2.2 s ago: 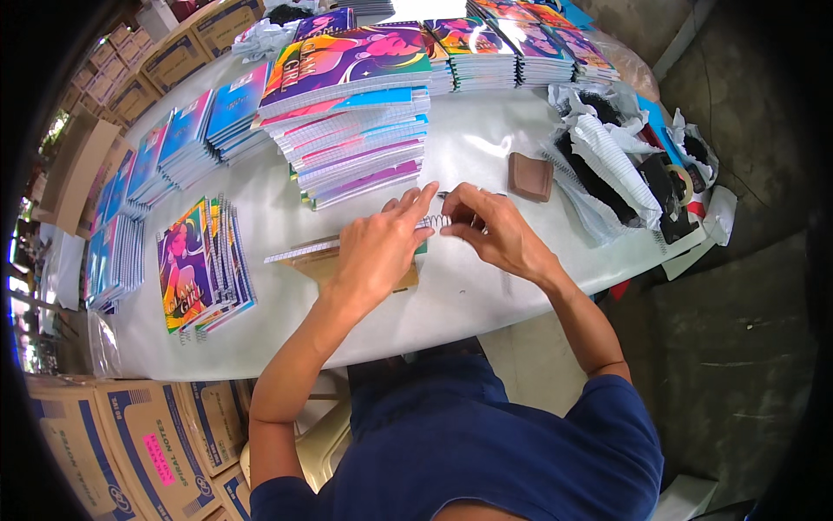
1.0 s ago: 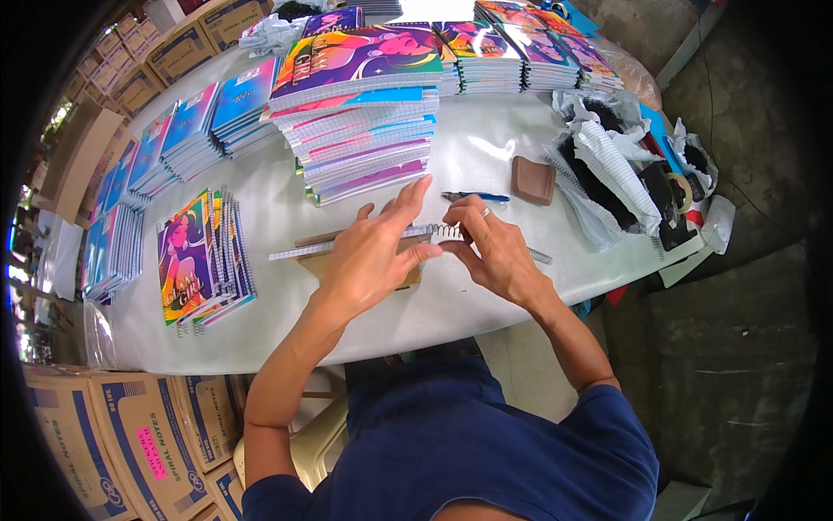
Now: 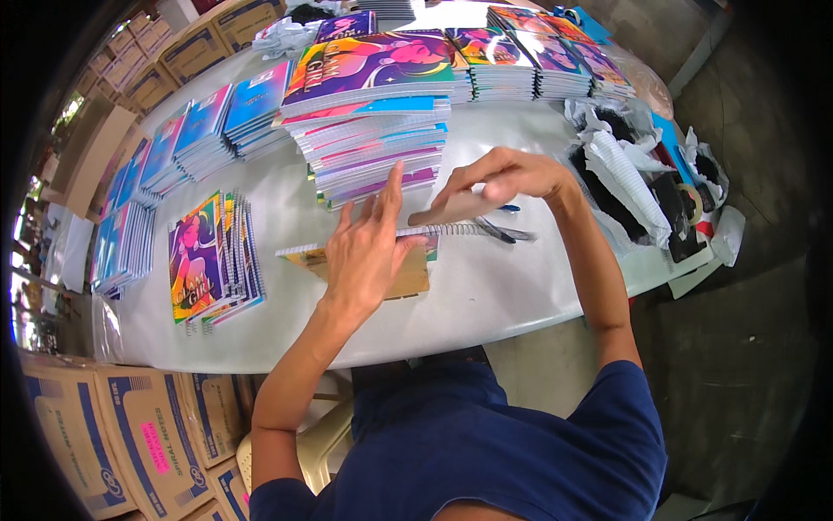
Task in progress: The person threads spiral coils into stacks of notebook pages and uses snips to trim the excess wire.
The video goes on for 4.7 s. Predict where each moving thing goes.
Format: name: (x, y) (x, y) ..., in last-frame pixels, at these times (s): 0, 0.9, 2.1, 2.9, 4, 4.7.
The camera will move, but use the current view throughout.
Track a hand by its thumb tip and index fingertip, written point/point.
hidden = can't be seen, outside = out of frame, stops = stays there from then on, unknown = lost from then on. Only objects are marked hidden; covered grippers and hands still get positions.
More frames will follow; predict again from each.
Glam Girl notebook: (354, 250) (367, 246) (368, 243) (371, 241) (351, 246) (337, 235)
black spiral coil: (471, 231) (441, 218) (390, 230) (371, 231) (402, 247) (332, 240)
blue-handled snips: (495, 224) (495, 224) hidden hidden (435, 320) (443, 263)
brown pad: (458, 207) (406, 196) (343, 217) (345, 202) (546, 186) (546, 186)
left hand: (425, 242)/(403, 159) (383, 244)/(348, 170) (333, 246)/(259, 201) (314, 246)/(293, 205) (398, 288)/(390, 245) (317, 282)/(297, 235)
right hand: (478, 198)/(442, 196) (449, 170)/(402, 186) (364, 201)/(349, 205) (361, 195)/(360, 192) (442, 332)/(427, 300) (453, 269)/(437, 250)

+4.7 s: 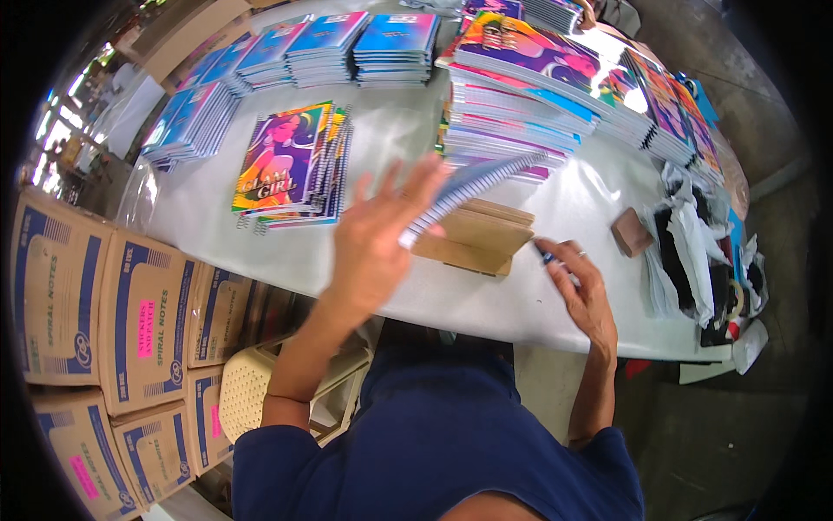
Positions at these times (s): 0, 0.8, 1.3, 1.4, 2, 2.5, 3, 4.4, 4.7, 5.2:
Glam Girl notebook: (466, 189) (278, 156) stops
Glam Girl notebook: (534, 55) (537, 56) (519, 133) (523, 167) (510, 199) (485, 212) (476, 208) (461, 212) (459, 214) (466, 216)
black spiral coil: (469, 190) (299, 156) (315, 150) stops
blue-handled snips: (547, 257) (568, 244) stops
left hand: (434, 223)/(444, 169) (347, 167)/(342, 116) (431, 105)/(408, 47) (445, 137)/(457, 94) (442, 171)/(459, 139) (414, 208)/(389, 156) (378, 200)/(350, 167) (553, 232)/(572, 196) (550, 243)/(571, 212) (560, 263)/(583, 210)
right hand: (550, 265)/(540, 243) (592, 74)/(603, 98) (598, 164)/(614, 161) (580, 212)/(593, 195) (553, 232)/(560, 217) (565, 240)/(573, 208) (657, 235)/(660, 231) (574, 238)/(580, 224) (568, 245)/(573, 234) (619, 245)/(628, 226)

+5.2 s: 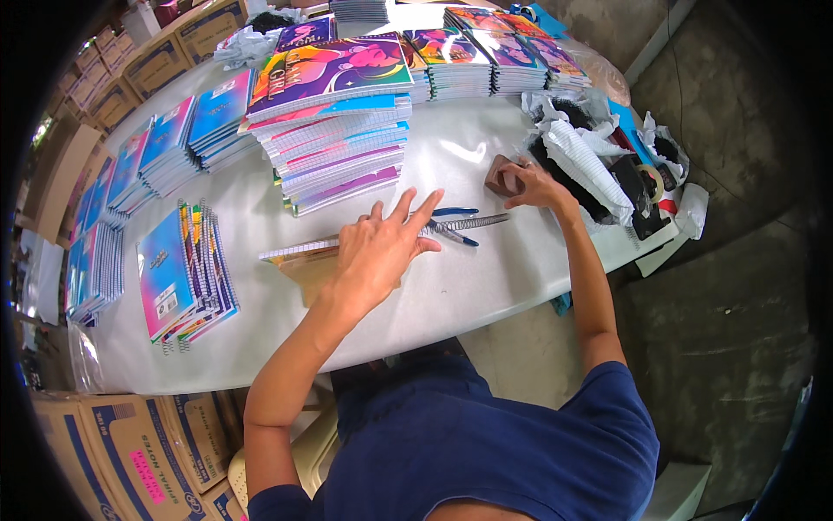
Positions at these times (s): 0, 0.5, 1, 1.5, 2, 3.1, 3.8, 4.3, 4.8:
Glam Girl notebook: (338, 250) (336, 250) (338, 249) (346, 246) (348, 247) (350, 242) (284, 227) (310, 250) (303, 258)
black spiral coil: (466, 224) (438, 211) (446, 215) (430, 214) (410, 217) (360, 226) (283, 194) (359, 240) (357, 248)
blue-handled snips: (452, 223) (452, 223) (452, 223) (452, 223) (452, 223) (452, 223) (452, 223) (434, 243) (384, 312)
brown pad: (505, 177) (431, 195) (425, 188) (391, 200) (370, 209) (313, 216) (485, 174) (497, 186) (497, 186)
left hand: (435, 251)/(433, 191) (401, 236)/(376, 159) (389, 236)/(359, 160) (370, 241)/(335, 165) (352, 242)/(312, 171) (298, 246)/(226, 208) (193, 208)/(202, 173) (350, 288)/(337, 242) (331, 286)/(342, 239)
right hand: (503, 196)/(504, 173) (452, 182)/(430, 202) (433, 192)/(414, 199) (427, 174)/(394, 190) (379, 206)/(376, 205) (329, 195)/(329, 215) (485, 181)/(493, 173) (431, 252)/(423, 226) (386, 323)/(370, 301)

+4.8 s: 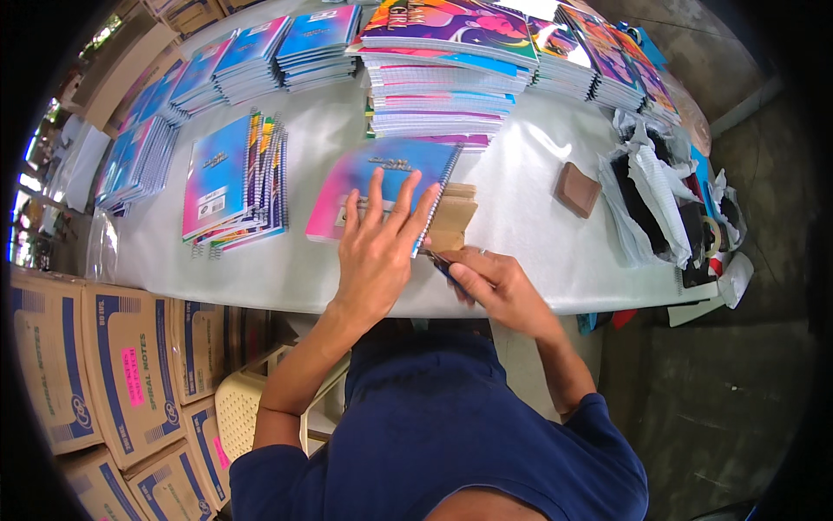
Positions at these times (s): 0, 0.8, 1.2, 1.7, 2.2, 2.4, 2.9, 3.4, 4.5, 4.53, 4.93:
Glam Girl notebook: (380, 193) (216, 173) stops
Glam Girl notebook: (449, 22) (449, 22) (455, 22) outside (449, 177) (430, 188) (431, 187) (431, 187) (417, 193) stops
black spiral coil: (437, 201) (253, 162) stops
black spiral coil: hidden hidden hidden hidden hidden hidden hidden (571, 178) (568, 205) (566, 210) (545, 224)
blue-handled snips: (450, 271) (533, 200) stops
left hand: (403, 229)/(433, 185) (191, 197)/(160, 192) (198, 185)/(161, 171) (362, 68)/(304, 16) (384, 174)/(381, 132) (381, 204)/(359, 151) (314, 193)/(285, 150) (483, 190)/(493, 130) (496, 203)/(511, 153) (500, 205)/(515, 157) (507, 225)/(530, 176)
right hand: (449, 282)/(438, 256) (575, 123)/(572, 121) (519, 38)/(534, 58) (554, 30)/(568, 40) (490, 215)/(491, 200) (492, 232)/(483, 194) (619, 182)/(623, 177) (555, 182)/(549, 167) (519, 198)/(521, 189) (518, 203)/(520, 195) (577, 209)/(579, 189)

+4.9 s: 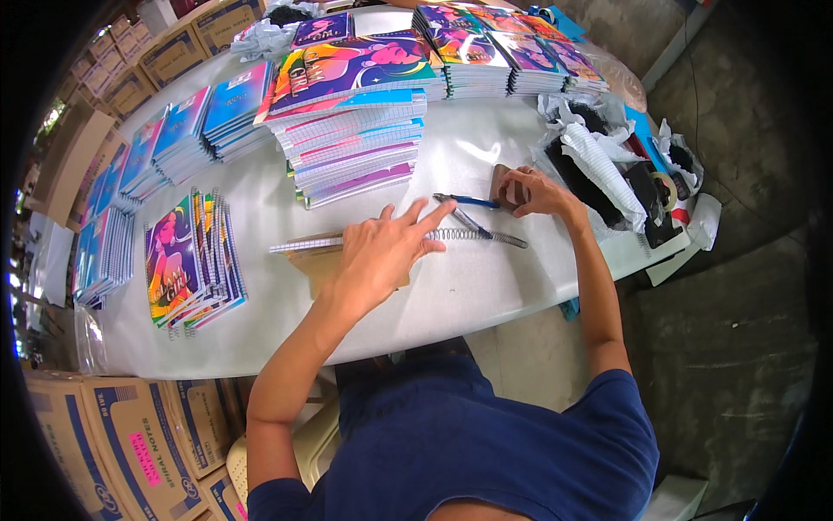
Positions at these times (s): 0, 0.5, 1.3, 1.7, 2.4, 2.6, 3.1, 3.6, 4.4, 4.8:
Glam Girl notebook: (344, 244) (347, 241) (351, 237) (352, 240) (357, 239) stops
black spiral coil: (475, 236) (464, 217) (444, 205) (435, 219) (434, 215) (430, 215) (410, 214) (376, 212) (365, 224) (363, 222)
brown pad: (508, 188) (438, 203) (416, 192) (414, 205) (383, 206) (382, 201) (361, 207) (335, 209) (325, 212) (370, 205)
left hand: (438, 247)/(448, 194) (408, 233)/(385, 155) (395, 233)/(370, 152) (392, 231)/(363, 154) (372, 234)/(338, 157) (367, 233)/(331, 158) (350, 235)/(310, 163) (323, 235)/(256, 183) (308, 234)/(248, 201) (300, 246)/(256, 209)
right hand: (515, 206)/(513, 186) (474, 191)/(443, 194) (451, 179)/(427, 186) (436, 196)/(420, 197) (414, 187)/(400, 199) (401, 184)/(395, 199) (380, 185)/(375, 198) (364, 179)/(359, 198) (332, 198)/(340, 209) (383, 202)/(385, 200)

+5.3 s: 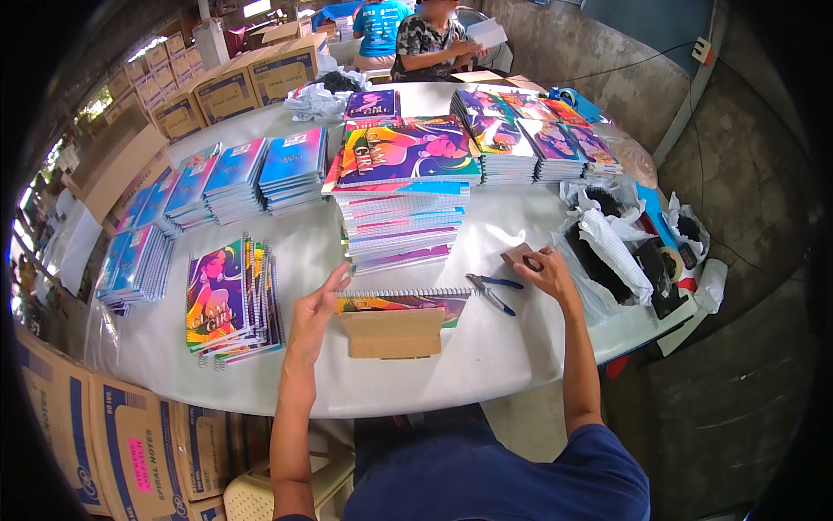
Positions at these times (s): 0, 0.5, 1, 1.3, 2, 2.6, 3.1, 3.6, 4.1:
Glam Girl notebook: (401, 303) (398, 304) (397, 304) (396, 309) (395, 305) (372, 306) (376, 306) (373, 305) (363, 310)
black spiral coil: (410, 292) (403, 293) (413, 296) (412, 296) (401, 294) (419, 316) (425, 316) (422, 314) (411, 317)
blue-handled snips: (493, 289) (493, 289) (493, 289) (493, 289) (493, 289) (488, 288) (450, 367) (444, 362) (435, 371)
left hand: (333, 291)/(344, 269) (321, 289)/(343, 272) (321, 290)/(351, 274) (323, 291)/(353, 275) (345, 294)/(360, 272) (413, 354)/(406, 310) (411, 355)/(415, 309) (403, 352)/(407, 305) (385, 346)/(393, 302)
right hand: (518, 268)/(526, 255) (463, 252)/(464, 238) (346, 304)/(339, 288) (348, 304)/(343, 293) (367, 298)/(352, 278) (488, 300)/(489, 280) (448, 381)/(435, 357) (446, 379)/(434, 355) (441, 376)/(425, 363)

